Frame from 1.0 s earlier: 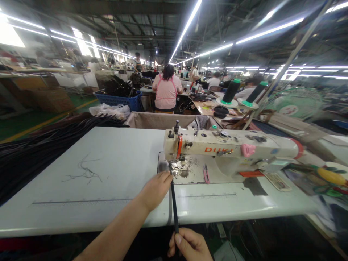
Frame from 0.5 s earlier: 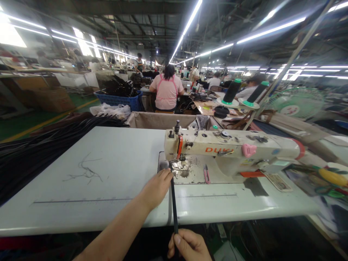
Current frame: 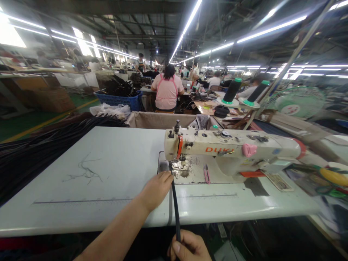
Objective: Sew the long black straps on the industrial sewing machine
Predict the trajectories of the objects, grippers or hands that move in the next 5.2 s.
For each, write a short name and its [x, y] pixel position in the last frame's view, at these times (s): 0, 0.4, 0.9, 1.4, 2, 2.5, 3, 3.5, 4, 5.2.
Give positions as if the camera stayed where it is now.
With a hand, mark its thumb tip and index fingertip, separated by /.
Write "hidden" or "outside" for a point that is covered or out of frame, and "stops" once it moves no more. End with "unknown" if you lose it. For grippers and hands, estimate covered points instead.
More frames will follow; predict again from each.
right hand: [173, 243]/[170, 257] [174, 233]/[173, 237] [174, 209]/[170, 211] [174, 224]/[169, 238] [175, 228]/[169, 246] [173, 237]/[170, 252] [176, 228]/[169, 234] [175, 231]/[170, 242] [175, 232]/[169, 245] [172, 234]/[170, 238]

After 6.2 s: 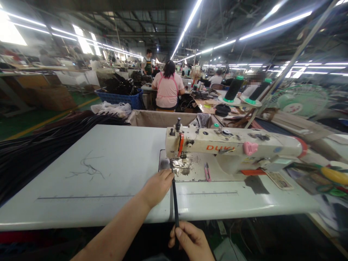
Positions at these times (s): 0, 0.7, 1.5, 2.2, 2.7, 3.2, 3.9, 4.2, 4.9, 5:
long black strap: [176, 204] [176, 204] [177, 204] [177, 207] [176, 206] [178, 206] [173, 199] [173, 197] [172, 199] [171, 200]
left hand: [171, 180]/[174, 179] [170, 178]/[176, 172] [171, 179]/[174, 179] [171, 180]/[174, 178] [171, 180]/[175, 178] [170, 179]/[175, 174] [165, 183]/[171, 181] stops
right hand: [176, 227]/[170, 238] [176, 226]/[171, 242] [175, 226]/[170, 229] [175, 239]/[170, 252] [176, 237]/[171, 256] [178, 237]/[173, 253] [171, 223]/[167, 223] [174, 223]/[170, 227] [175, 228]/[168, 238] [173, 231]/[167, 237]

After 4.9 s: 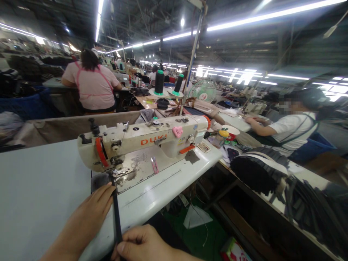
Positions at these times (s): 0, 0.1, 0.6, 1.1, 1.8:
banded bundle of black straps: [265, 175] [265, 175] [265, 175] [272, 173] [281, 182]
right hand: [115, 249]/outside [116, 252]/outside [209, 173]/[212, 173] [236, 161]/[238, 156] [291, 187]/[289, 178]

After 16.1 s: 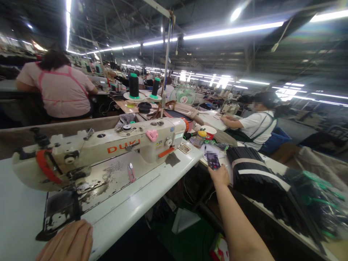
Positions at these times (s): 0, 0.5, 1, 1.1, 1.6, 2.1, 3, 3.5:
white charging cable: hidden hidden hidden hidden [173, 217] [166, 207] [148, 242] [146, 243]
smartphone with purple screen: [213, 161] [214, 164] [218, 173] [215, 177] [149, 215] [104, 234] [103, 235] [101, 238]
right hand: [212, 165]/[218, 165] [211, 167]/[222, 166] [216, 176]/[225, 176] [213, 180]/[222, 179] [159, 229]/[166, 199] [164, 221]/[158, 205] [143, 236]/[148, 255] [139, 235]/[144, 255]

